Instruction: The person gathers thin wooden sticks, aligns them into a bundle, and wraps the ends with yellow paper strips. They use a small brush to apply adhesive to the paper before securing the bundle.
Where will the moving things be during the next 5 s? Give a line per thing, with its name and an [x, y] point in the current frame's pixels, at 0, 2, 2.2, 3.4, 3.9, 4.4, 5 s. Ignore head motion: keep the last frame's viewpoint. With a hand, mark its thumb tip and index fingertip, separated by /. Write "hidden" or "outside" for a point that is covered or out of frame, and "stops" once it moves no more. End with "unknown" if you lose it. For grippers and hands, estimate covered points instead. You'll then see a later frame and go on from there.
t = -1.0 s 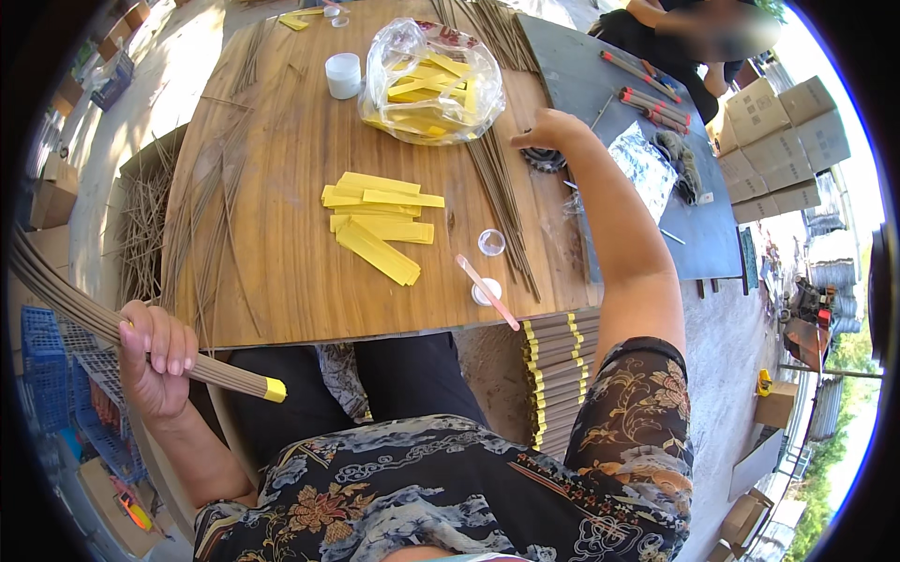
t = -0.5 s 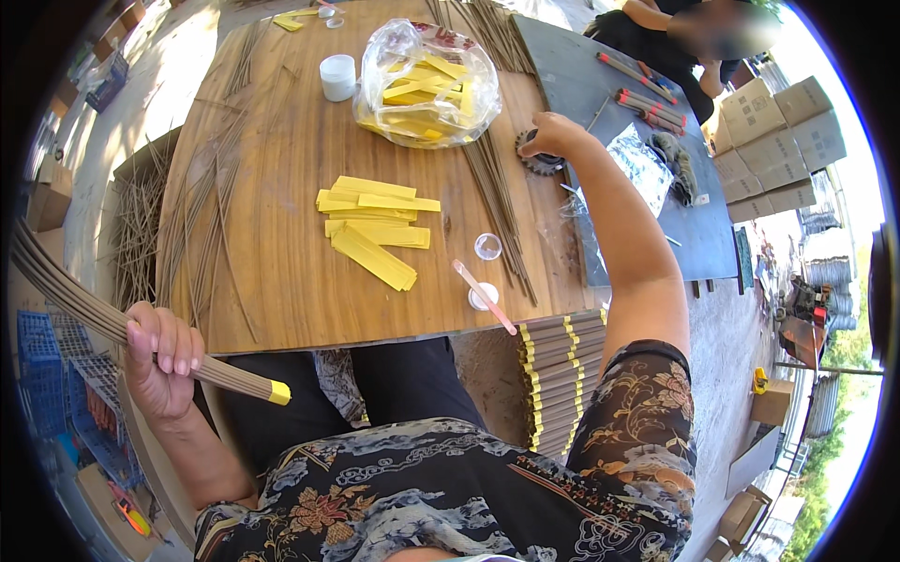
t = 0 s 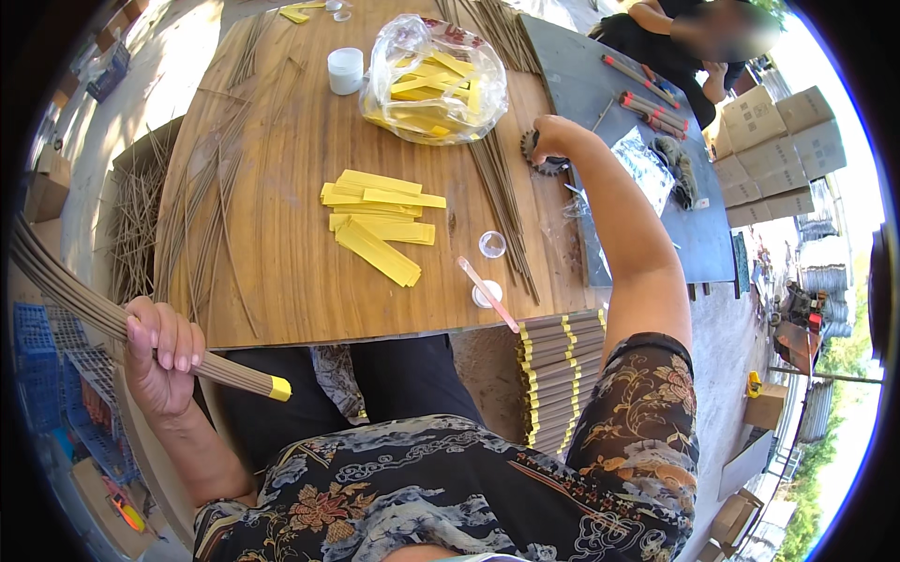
bundle of thin sticks with yellow bands: hidden [147, 348] [153, 350] hidden [141, 420] [252, 430] [260, 401]
black coil on toothed metal holder: [544, 153] [573, 201] [592, 241] [610, 272] [614, 280] stops
right hand: [542, 159]/[542, 141] [579, 220]/[568, 172] [595, 263]/[585, 216] [594, 276]/[604, 233] [637, 249]/[655, 218] [380, 466]/[369, 387] [311, 455]/[322, 445]

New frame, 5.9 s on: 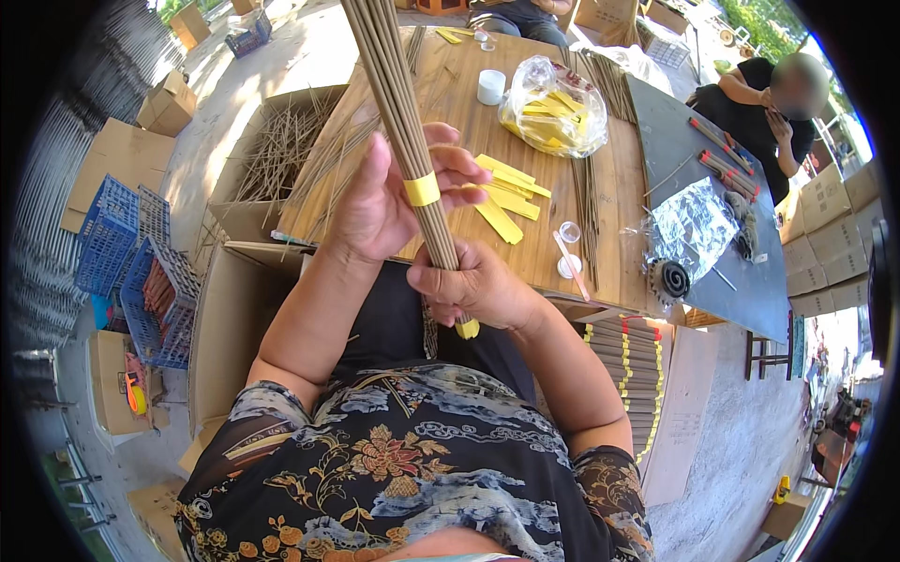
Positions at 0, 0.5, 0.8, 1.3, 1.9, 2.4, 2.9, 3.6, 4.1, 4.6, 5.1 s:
bundle of thin sticks with yellow bands: [420, 190] [406, 205] [400, 224] [423, 242] [432, 233] [438, 238] [424, 246] [430, 250] [420, 245] [407, 180] [394, 168]
left hand: [369, 137]/[450, 138] [417, 146]/[429, 150] [345, 84]/[375, 89] [385, 91]/[407, 96] [361, 61]/[372, 76] [355, 66]/[357, 81] [361, 80]/[385, 88] [384, 96]/[399, 95] [385, 87]/[398, 87] [430, 90]/[408, 57] [426, 101]/[390, 65]
right hand: [414, 275]/[425, 281] [409, 270]/[422, 272] [408, 291]/[419, 290] [393, 252]/[395, 248] [416, 237]/[428, 227] [424, 235]/[443, 229] [385, 241]/[403, 230] [396, 234]/[411, 240] [387, 233]/[398, 221] [377, 187]/[382, 176] [366, 183]/[366, 171]

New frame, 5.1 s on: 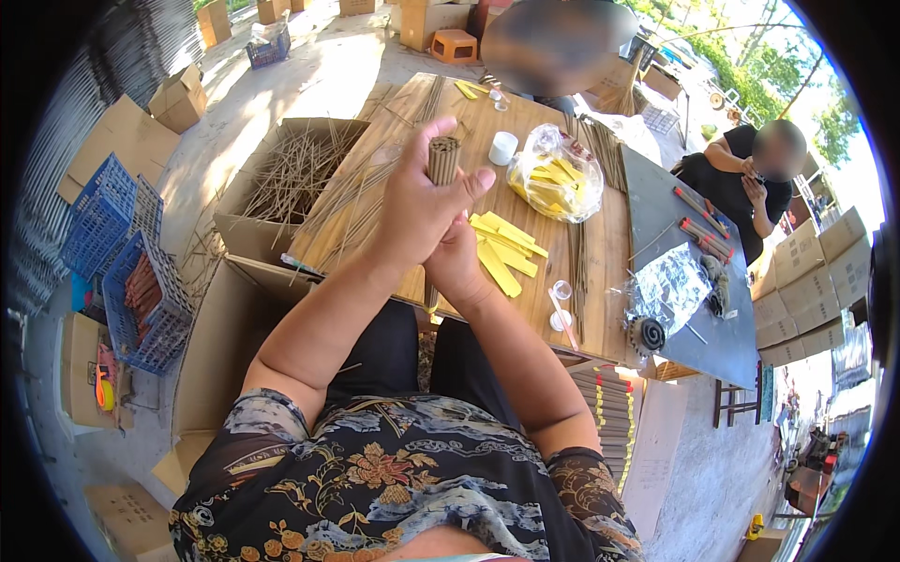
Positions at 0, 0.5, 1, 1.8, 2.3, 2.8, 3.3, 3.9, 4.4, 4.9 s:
bundle of thin sticks with yellow bands: [439, 218] [426, 226] [382, 375] [369, 393] [338, 384] [320, 363] [312, 359] [311, 363] [327, 355] [434, 273]
yellow paper strip: [525, 243] [525, 243] [525, 243] [525, 243] [525, 243] [495, 235] [505, 234] [522, 224] [490, 233] hidden
left hand: [486, 167]/[453, 126] [499, 214]/[482, 149] [495, 332]/[501, 316] [466, 322]/[462, 346] [431, 321]/[433, 343] [392, 290]/[396, 312] [380, 289]/[386, 310] [383, 292]/[391, 310] [389, 263]/[403, 283] [432, 156]/[467, 161]
right hand: [404, 226]/[405, 215] [493, 238]/[508, 201] [499, 283]/[505, 292] [475, 328]/[468, 307] [440, 330]/[430, 318] [496, 246]/[499, 233] [514, 241]/[516, 237] [514, 219]/[515, 216] [487, 239]/[490, 237] [396, 282]/[394, 270]

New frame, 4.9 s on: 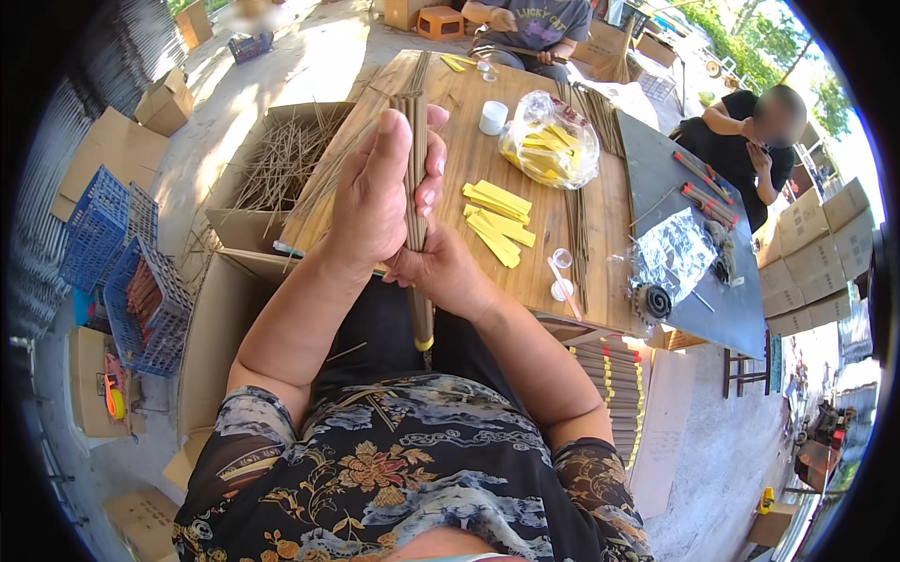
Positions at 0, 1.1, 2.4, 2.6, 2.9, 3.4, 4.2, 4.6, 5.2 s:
bundle of thin sticks with yellow bands: [418, 246] [408, 286] [393, 339] [405, 342] [356, 358] [327, 434] [332, 420] [331, 375] [320, 342]
left hand: [401, 123]/[443, 126] [388, 158]/[406, 156] [430, 299]/[420, 293] [444, 313]/[431, 303] [434, 329]/[401, 320] [454, 386]/[450, 369] [409, 346]/[421, 375] [398, 309]/[405, 333] [383, 265]/[389, 290]
right hand: [382, 259]/[379, 247] [375, 279]/[382, 263] [364, 318]/[371, 288] [368, 325]/[374, 293] [449, 326]/[455, 288] [444, 338]/[459, 344] [416, 371]/[410, 357] [421, 309]/[415, 293] [491, 236]/[495, 231]

